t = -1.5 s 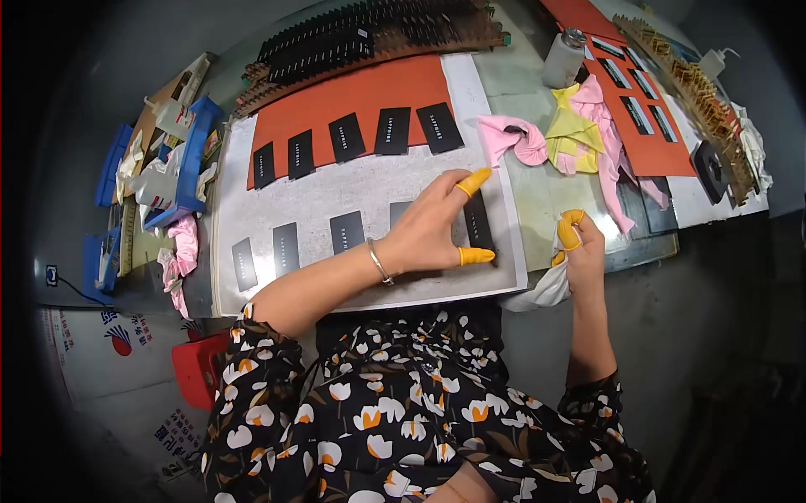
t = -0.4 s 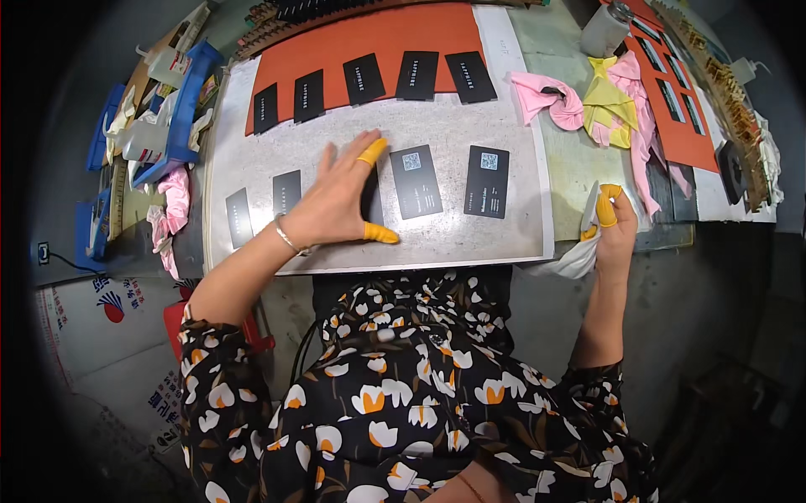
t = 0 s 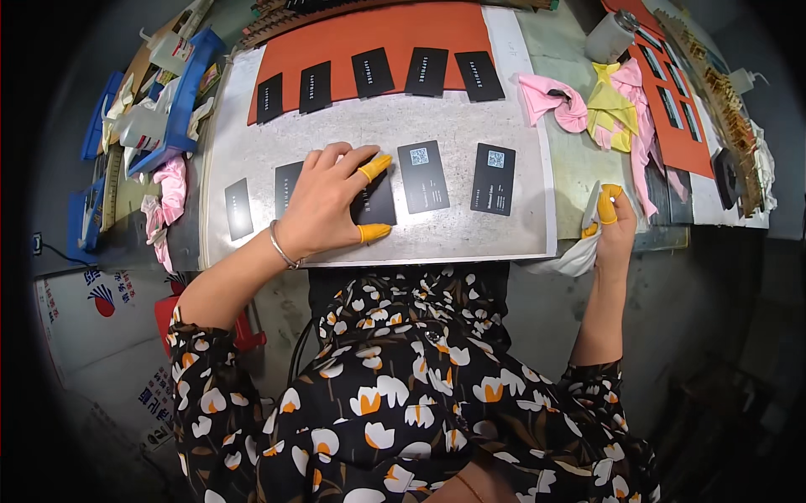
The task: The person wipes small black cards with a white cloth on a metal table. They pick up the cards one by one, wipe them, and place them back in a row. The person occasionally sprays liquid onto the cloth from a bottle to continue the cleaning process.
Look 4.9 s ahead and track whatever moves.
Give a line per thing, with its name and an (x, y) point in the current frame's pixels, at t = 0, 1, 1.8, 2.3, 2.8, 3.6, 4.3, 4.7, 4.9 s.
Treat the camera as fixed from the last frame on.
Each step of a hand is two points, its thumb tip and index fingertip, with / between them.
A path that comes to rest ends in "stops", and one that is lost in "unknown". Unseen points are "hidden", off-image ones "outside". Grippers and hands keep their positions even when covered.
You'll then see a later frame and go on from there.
black card: (375, 197) (355, 180) stops
white cloth: (579, 249) (568, 234) (533, 240) (530, 243) (536, 256) (541, 250) (537, 251) (542, 246) (544, 235)
left hand: (378, 227)/(383, 151) (424, 167)/(442, 141) (463, 172)/(473, 151) (461, 170)/(470, 152) (444, 148)/(465, 122) (379, 205)/(393, 171) (438, 278)/(457, 250) (448, 273)/(464, 235) (450, 272)/(467, 231)
right hand: (600, 194)/(595, 192) (553, 196)/(566, 188) (498, 190)/(498, 178) (489, 198)/(491, 188) (531, 219)/(539, 208) (535, 211)/(543, 202) (527, 212)/(536, 201) (525, 193)/(538, 185) (513, 158)/(529, 154)

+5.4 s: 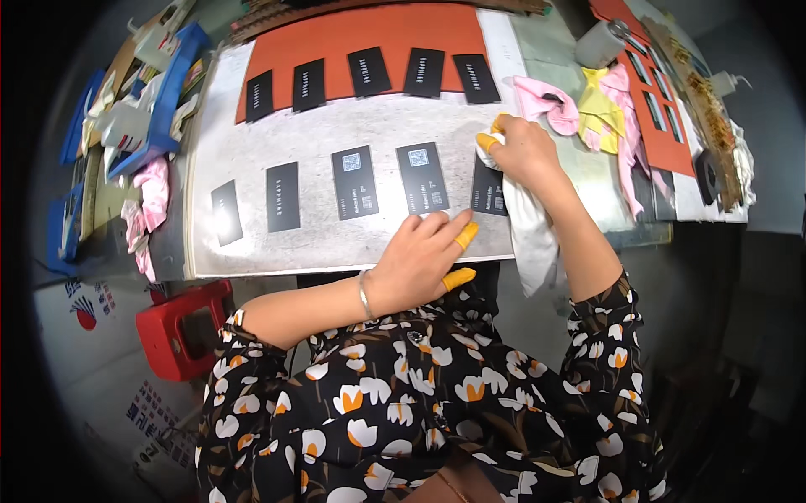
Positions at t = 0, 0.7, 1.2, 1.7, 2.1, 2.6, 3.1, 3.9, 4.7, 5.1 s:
white cloth: (529, 226) (495, 261) (494, 222) (490, 221) (474, 225) (458, 269) (448, 241) (411, 249) (429, 275) (429, 274)
left hand: (455, 276)/(468, 231) (420, 275)/(426, 229) (413, 273)/(419, 227) (413, 273)/(420, 229) (416, 271)/(417, 230) (365, 277)/(363, 238) (355, 269)/(351, 235) (355, 277)/(348, 242) (301, 223)/(292, 152) (259, 242)/(237, 163)
right hand: (485, 140)/(501, 133) (477, 220)/(494, 213) (436, 135)/(454, 124) (422, 140)/(438, 127) (407, 149)/(428, 137) (420, 228)/(437, 214) (386, 182)/(403, 166) (355, 196)/(376, 183) (420, 244)/(431, 231) (420, 243)/(431, 231)

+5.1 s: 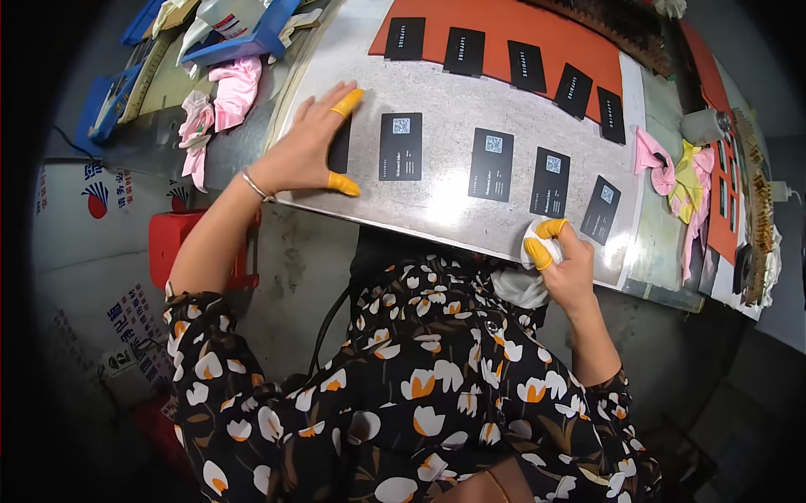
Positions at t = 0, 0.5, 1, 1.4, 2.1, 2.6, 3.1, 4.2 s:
white cloth: (525, 274) (524, 278) (523, 275) (526, 278) (524, 277) (490, 232) (482, 212) (445, 245)
left hand: (352, 183)/(362, 93) (340, 165)/(344, 99) (254, 294)/(306, 251) (144, 483)/outside outside (371, 250)/(380, 204) (381, 251)/(387, 201) (357, 244)/(354, 206)
right hand: (528, 243)/(539, 236) (531, 239)/(540, 233) (538, 238)/(547, 235) (539, 238)/(546, 233) (540, 242)/(547, 236) (455, 157)/(466, 143) (417, 129)/(433, 117) (404, 188)/(421, 173)

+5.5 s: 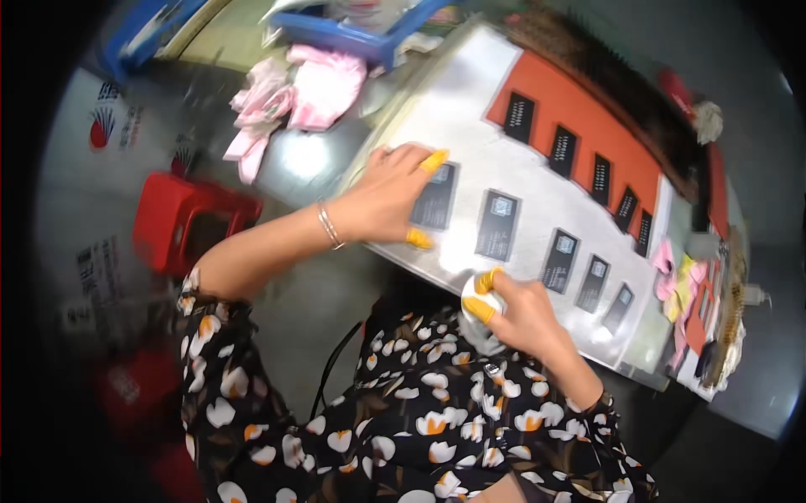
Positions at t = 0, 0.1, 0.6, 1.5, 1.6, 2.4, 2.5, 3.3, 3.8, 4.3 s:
black card: (435, 195) (433, 205) (596, 141) hidden hidden hidden hidden hidden hidden hidden
black card: (592, 284) (592, 284) (592, 284) (592, 284) (592, 284) (592, 284) (592, 284) (600, 290) (689, 169) hidden
black card: (617, 308) (617, 308) (617, 308) (617, 308) (617, 308) (685, 158) (682, 160) hidden hidden hidden
white cloth: (479, 321) (497, 323) (600, 368) (618, 368) stops
left hand: (426, 238)/(446, 155) (420, 240)/(443, 159) (574, 170)/(614, 96) (616, 307)/(657, 257) (599, 333)/(644, 281) (677, 172)/(688, 145) (675, 173)/(684, 146) (578, 313)/(623, 262) (678, 177)/(690, 153) (612, 280)/(640, 217)
right hand: (464, 303)/(478, 289) (492, 309)/(505, 295) (627, 343)/(628, 342) (647, 350)/(644, 346) (647, 349)/(645, 344) (636, 356)/(633, 354) (637, 357)/(634, 354) (638, 350)/(637, 346) stops

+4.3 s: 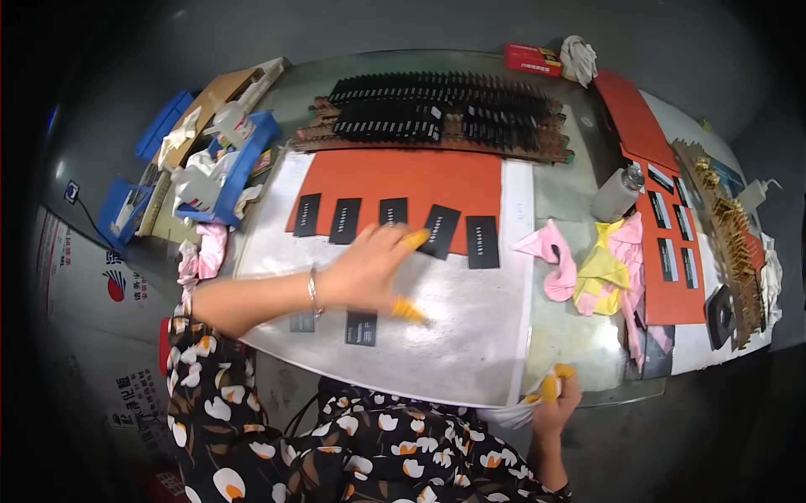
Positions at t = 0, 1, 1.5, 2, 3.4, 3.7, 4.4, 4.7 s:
black card: (302, 321) (302, 321) (302, 321) (302, 321) (505, 115) hidden hidden hidden
black card: (361, 327) (546, 130) hidden hidden hidden hidden hidden hidden
black card: (482, 241) (482, 241) (482, 241) (482, 241) (482, 241) (482, 241) (487, 243) (470, 319)
white cloth: (523, 407) (521, 411) (524, 406) (523, 410) (545, 384) (541, 390) (525, 405) (525, 406)
left hand: (416, 315)/(422, 236) (535, 152)/(539, 114) (538, 134)/(536, 91) (299, 343)/(310, 265) (498, 138)/(509, 92) (507, 142)/(518, 95) (483, 277)/(480, 207) (459, 347)/(478, 266)
right hand: (548, 375)/(551, 368) (548, 381)/(549, 377) (553, 374)/(552, 369) (572, 365)/(569, 358) (560, 375)/(558, 370) (558, 378)/(557, 374) (559, 371)/(561, 365) (560, 370)/(560, 364)

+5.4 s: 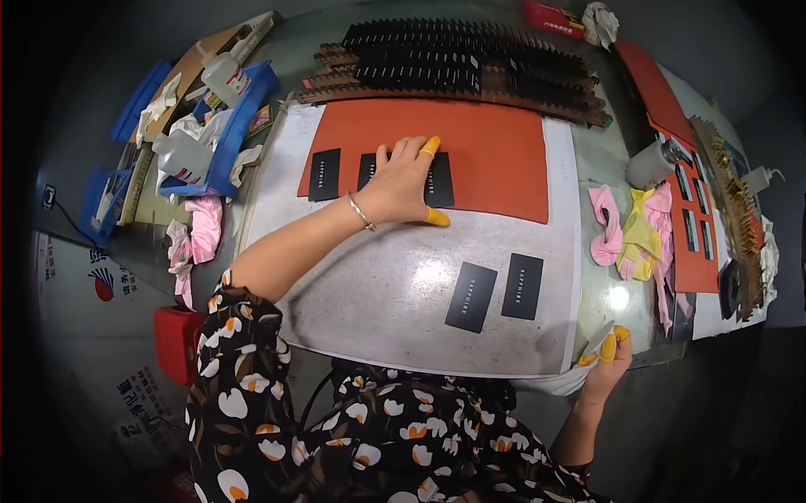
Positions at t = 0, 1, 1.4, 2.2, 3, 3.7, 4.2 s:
black card: (325, 175) (325, 175) (333, 174) (303, 254) stops
black card: (369, 170) (366, 241) (354, 259) stops
black card: (437, 180) (409, 286) stops
white cloth: (573, 377) (574, 374) (574, 371) (289, 240) (238, 144) (233, 142) (299, 173)
left hand: (447, 227)/(438, 144) (361, 278)/(369, 191) (335, 208)/(326, 139) (227, 468)/(205, 459) (215, 156)/(196, 148) (212, 155)/(198, 153) (198, 163)/(190, 161)
right hand: (608, 335)/(605, 331) (616, 330)/(612, 326) (614, 327)/(610, 323) (237, 147)/(226, 169) (194, 92)/(185, 99) (190, 85)/(178, 105) (254, 80)/(233, 97)

